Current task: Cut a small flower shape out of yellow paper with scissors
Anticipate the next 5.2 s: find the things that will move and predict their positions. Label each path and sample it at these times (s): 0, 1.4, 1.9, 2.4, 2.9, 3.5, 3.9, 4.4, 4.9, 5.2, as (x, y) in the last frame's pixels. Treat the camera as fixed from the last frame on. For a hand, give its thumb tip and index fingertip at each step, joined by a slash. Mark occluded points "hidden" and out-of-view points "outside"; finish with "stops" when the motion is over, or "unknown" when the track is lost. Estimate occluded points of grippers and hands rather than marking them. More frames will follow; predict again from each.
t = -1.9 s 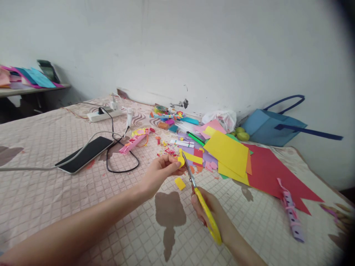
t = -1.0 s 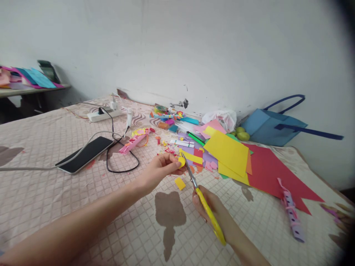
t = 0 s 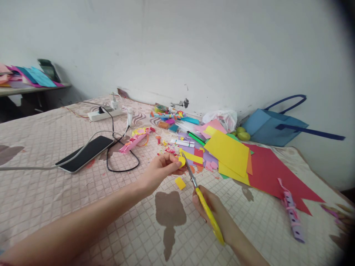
yellow and red handled scissors: (197, 189) (202, 192) (202, 193) (202, 193) (203, 188) (214, 180) (216, 180) (215, 179) (210, 179) (212, 179)
yellow paper flower cutout: (182, 161) (181, 167) (181, 168) (180, 168) (181, 168) (190, 182) (193, 190) (191, 191) stops
left hand: (183, 162)/(179, 166) (181, 170)/(177, 169) (181, 170)/(177, 169) (180, 170)/(176, 169) (181, 171)/(177, 170) (193, 185)/(186, 186) (196, 191)/(188, 193) (192, 181)/(191, 186) (195, 192)/(193, 194) (195, 193)/(191, 188)
right hand: (187, 198)/(196, 204) (198, 202)/(203, 209) (197, 205)/(206, 208) (198, 206)/(206, 207) (198, 195)/(205, 204) (198, 190)/(202, 194) (197, 191)/(201, 190) (197, 191)/(202, 190) (196, 192)/(198, 195) (195, 191)/(199, 192)

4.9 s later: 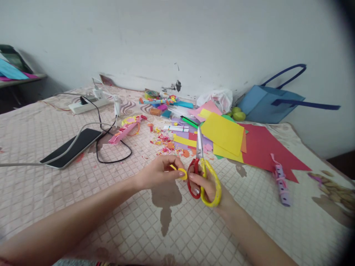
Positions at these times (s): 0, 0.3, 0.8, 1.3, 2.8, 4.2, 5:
yellow and red handled scissors: (202, 160) (204, 160) (205, 162) (190, 172) (189, 173) (189, 173) (206, 162)
yellow paper flower cutout: (182, 173) (182, 175) (183, 174) (172, 152) (171, 151) (170, 150) (180, 175)
left hand: (186, 175)/(185, 177) (186, 175)/(184, 171) (188, 173)/(181, 175) (176, 151)/(169, 154) (174, 149)/(167, 152) (173, 148)/(167, 152) (185, 175)/(178, 176)
right hand: (188, 174)/(191, 176) (188, 173)/(192, 174) (188, 172)/(192, 175) (184, 177)/(189, 187) (180, 181)/(190, 187) (179, 183)/(191, 188) (187, 175)/(193, 172)

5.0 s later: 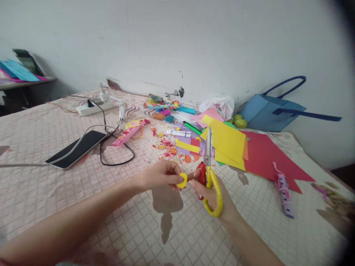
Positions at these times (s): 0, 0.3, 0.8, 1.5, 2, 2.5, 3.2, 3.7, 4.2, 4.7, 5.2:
yellow and red handled scissors: (208, 168) (205, 169) (206, 168) (196, 175) (194, 177) (197, 175) (194, 179) (194, 179) (194, 179) (195, 179) (205, 168)
yellow paper flower cutout: (183, 180) (184, 185) (185, 181) (179, 166) (175, 159) (180, 167) (175, 155) (175, 155) (175, 155) (174, 155) (183, 177)
left hand: (188, 181)/(181, 181) (190, 185)/(182, 185) (189, 179)/(184, 181) (183, 164)/(177, 167) (178, 159)/(174, 162) (184, 166)/(178, 169) (175, 152)/(172, 156) (175, 152)/(172, 156) (175, 153)/(172, 156) (176, 153)/(172, 156) (187, 173)/(181, 177)
right hand: (190, 181)/(195, 178) (188, 183)/(193, 180) (189, 182)/(193, 180) (191, 179)/(191, 190) (189, 183)/(190, 190) (190, 180)/(192, 188) (186, 188)/(193, 195) (186, 187)/(194, 194) (185, 188)/(194, 194) (186, 187)/(197, 194) (189, 181)/(194, 180)

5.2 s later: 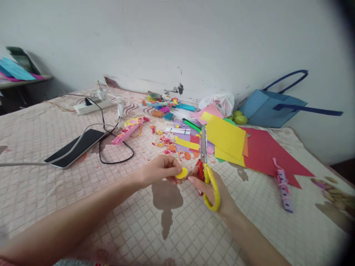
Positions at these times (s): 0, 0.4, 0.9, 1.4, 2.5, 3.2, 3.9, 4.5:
left hand: (186, 170)/(181, 174) (189, 175)/(184, 178) (186, 169)/(180, 172) (189, 175)/(185, 178) (188, 167)/(182, 175) (189, 171)/(184, 174) (185, 171)/(183, 166) (183, 175)/(182, 166)

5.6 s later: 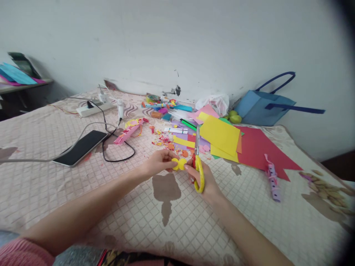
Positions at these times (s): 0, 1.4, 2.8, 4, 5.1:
yellow and red handled scissors: (197, 157) (205, 155) (203, 155) (198, 159) (205, 157)
yellow paper flower cutout: (179, 164) (154, 140) (151, 140) stops
small folded yellow paper square: hidden (174, 166) (175, 167) (181, 167) (187, 163)
left hand: (181, 162)/(177, 160) (151, 141)/(150, 136) (175, 170)/(178, 167) (186, 173)/(180, 172) (182, 169)/(178, 174)
right hand: (185, 165)/(189, 166) (192, 162)/(197, 164) (190, 163)/(195, 164) (185, 168)/(190, 168) (190, 163)/(196, 165)

